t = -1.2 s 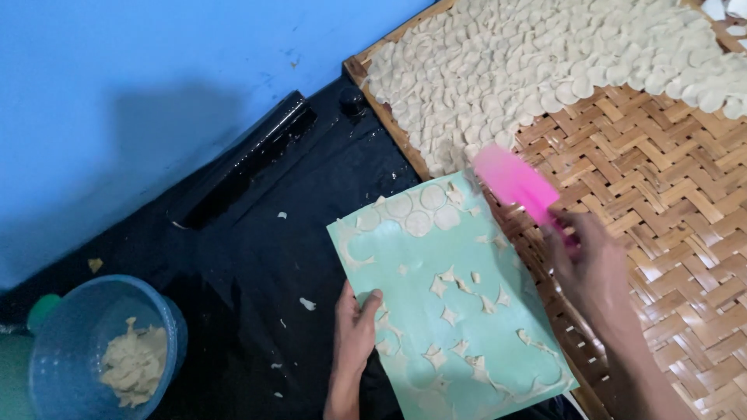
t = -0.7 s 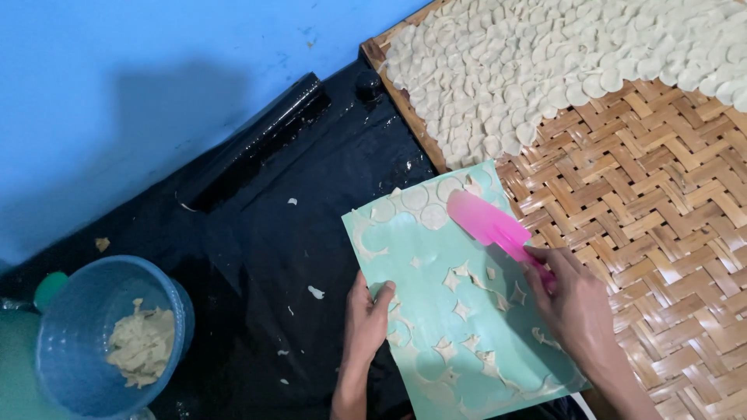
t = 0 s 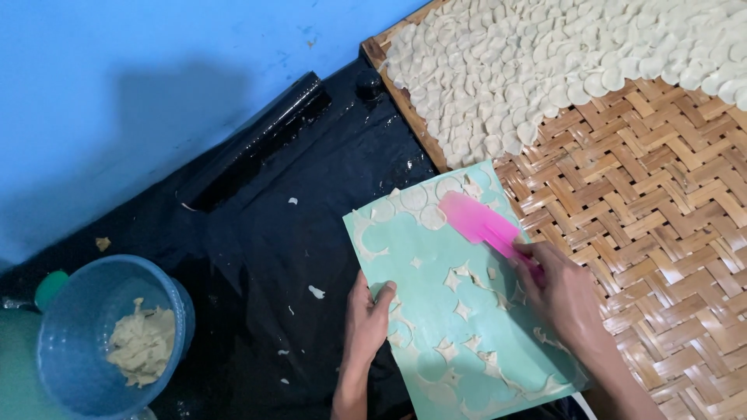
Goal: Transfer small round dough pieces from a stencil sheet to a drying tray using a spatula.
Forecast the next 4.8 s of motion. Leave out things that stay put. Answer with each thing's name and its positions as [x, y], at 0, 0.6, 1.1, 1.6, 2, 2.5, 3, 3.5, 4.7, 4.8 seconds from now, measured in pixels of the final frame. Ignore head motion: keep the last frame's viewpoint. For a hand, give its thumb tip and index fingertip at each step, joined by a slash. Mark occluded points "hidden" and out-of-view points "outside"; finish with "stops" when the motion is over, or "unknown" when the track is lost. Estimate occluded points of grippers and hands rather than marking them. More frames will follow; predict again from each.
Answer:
pink spatula: [487, 226] [480, 240] [503, 242] [575, 161] [583, 144] [531, 197] [515, 226] [497, 239] [601, 136] [606, 137]
round dough piece: [433, 217] [431, 230] [455, 231] [532, 136] [537, 124] stops
round dough piece: [463, 209] [463, 209] [463, 209] [463, 209] [463, 209] [463, 209] [463, 209] [458, 226] [558, 114] [561, 114]
right hand: [518, 265]/[522, 249] [522, 276]/[521, 263] [543, 282]/[536, 273] [594, 205]/[598, 199] [596, 183]/[605, 178] [560, 240]/[568, 228] [542, 265]/[550, 254] [541, 276]/[545, 262] [612, 177]/[623, 177] [617, 177]/[627, 170]

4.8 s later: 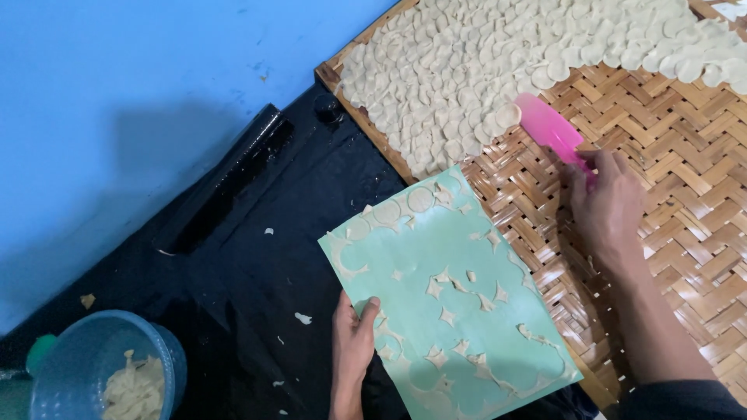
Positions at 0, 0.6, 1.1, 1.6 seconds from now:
pink spatula: [553, 131] [422, 230] [406, 228] [402, 237]
right hand: [570, 167]/[579, 159] [467, 267]/[468, 249] [449, 269]/[445, 246] [448, 265]/[447, 250]

